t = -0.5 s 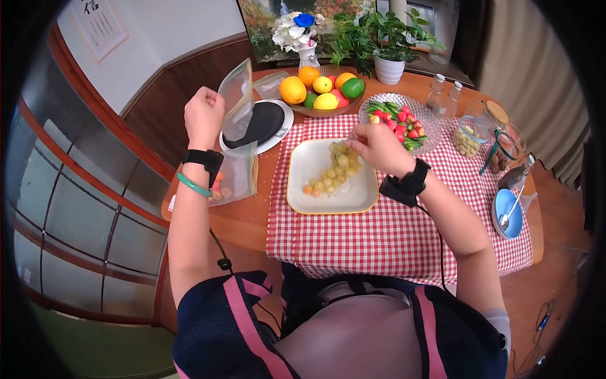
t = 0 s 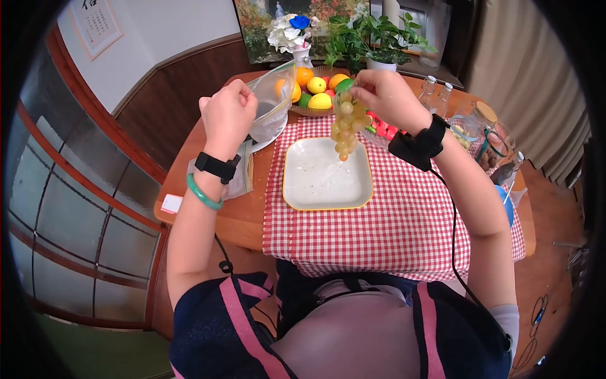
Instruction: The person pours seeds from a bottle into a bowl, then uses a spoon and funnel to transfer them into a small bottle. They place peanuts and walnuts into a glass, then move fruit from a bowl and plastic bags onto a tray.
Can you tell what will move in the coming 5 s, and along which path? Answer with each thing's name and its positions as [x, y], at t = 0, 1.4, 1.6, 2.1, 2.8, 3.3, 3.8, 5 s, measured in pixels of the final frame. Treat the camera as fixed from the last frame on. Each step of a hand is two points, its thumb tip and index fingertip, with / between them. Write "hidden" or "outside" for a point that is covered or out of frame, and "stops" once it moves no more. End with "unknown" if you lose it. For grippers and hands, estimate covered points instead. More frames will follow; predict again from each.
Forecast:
bunch of green grapes: [347, 123] [345, 39] [333, 14] [309, 77] [304, 107] [298, 100] [299, 115] [210, 131]
clear zip bag with green seal: [271, 102] [284, 101] [296, 109] [300, 106] [300, 102] [294, 101] [295, 91] [214, 122]
left hand: [251, 96]/[247, 99] [274, 91]/[266, 96] [288, 90]/[283, 95] [286, 74]/[288, 82] [275, 55]/[284, 57] [267, 58]/[272, 63] [254, 53]/[259, 59] [269, 94]/[256, 84]
right hand: [354, 88]/[361, 88] outside/[359, 5] outside [309, 40]/[321, 49] [315, 74]/[324, 77] [330, 81]/[331, 93] [339, 47]/[338, 58] [382, 143]/[377, 148]

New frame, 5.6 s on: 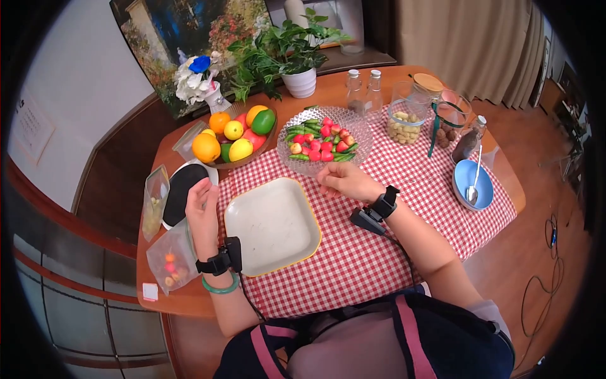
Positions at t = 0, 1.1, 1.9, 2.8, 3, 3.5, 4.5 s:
white square tray with yellow rim: [273, 226] [273, 227] [268, 220] [268, 220] [268, 220] [267, 219] [262, 210]
left hand: [215, 189]/[209, 180] [228, 218]/[227, 216] [222, 217]/[217, 208] [221, 210]/[220, 210] [221, 213]/[222, 215] [223, 216]/[225, 219] [219, 214]/[219, 211]
right hand: [321, 178]/[318, 182] [310, 210]/[304, 204] [304, 200]/[298, 190] [365, 148]/[370, 139] [359, 146]/[366, 143] [306, 219]/[311, 222] [305, 204]/[296, 199]

